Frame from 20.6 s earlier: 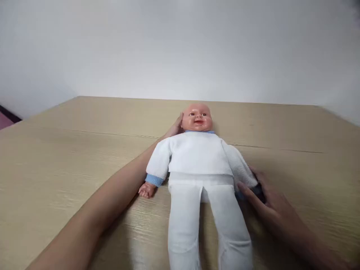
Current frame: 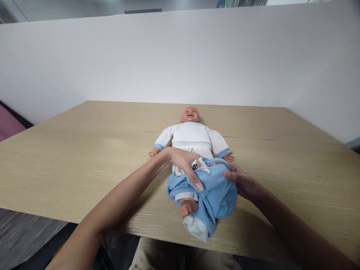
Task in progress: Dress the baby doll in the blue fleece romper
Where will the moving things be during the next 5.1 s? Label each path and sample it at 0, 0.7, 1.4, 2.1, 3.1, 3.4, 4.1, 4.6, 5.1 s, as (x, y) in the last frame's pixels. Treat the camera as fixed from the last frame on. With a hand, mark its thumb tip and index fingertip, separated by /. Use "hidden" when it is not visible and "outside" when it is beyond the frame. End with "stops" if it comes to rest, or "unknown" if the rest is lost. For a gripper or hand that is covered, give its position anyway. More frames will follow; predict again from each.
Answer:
blue fleece elephant romper: (205, 187) (205, 189) (207, 191) (209, 187) (208, 179) (211, 189) (210, 203) (212, 206) (211, 196)
left hand: (194, 190)/(207, 186) (192, 192)/(207, 188) (189, 199)/(214, 194) (191, 194)/(209, 189) (202, 192)/(214, 182) (203, 196)/(208, 190) (207, 202)/(211, 178) (208, 206)/(210, 179) (203, 196)/(210, 174)
right hand: (222, 174)/(206, 168) (219, 174)/(210, 179) (223, 178)/(212, 179) (232, 192)/(205, 173) (216, 176)/(212, 161) (215, 201)/(214, 182) (226, 206)/(225, 196) (225, 208)/(223, 200) (217, 199)/(226, 185)

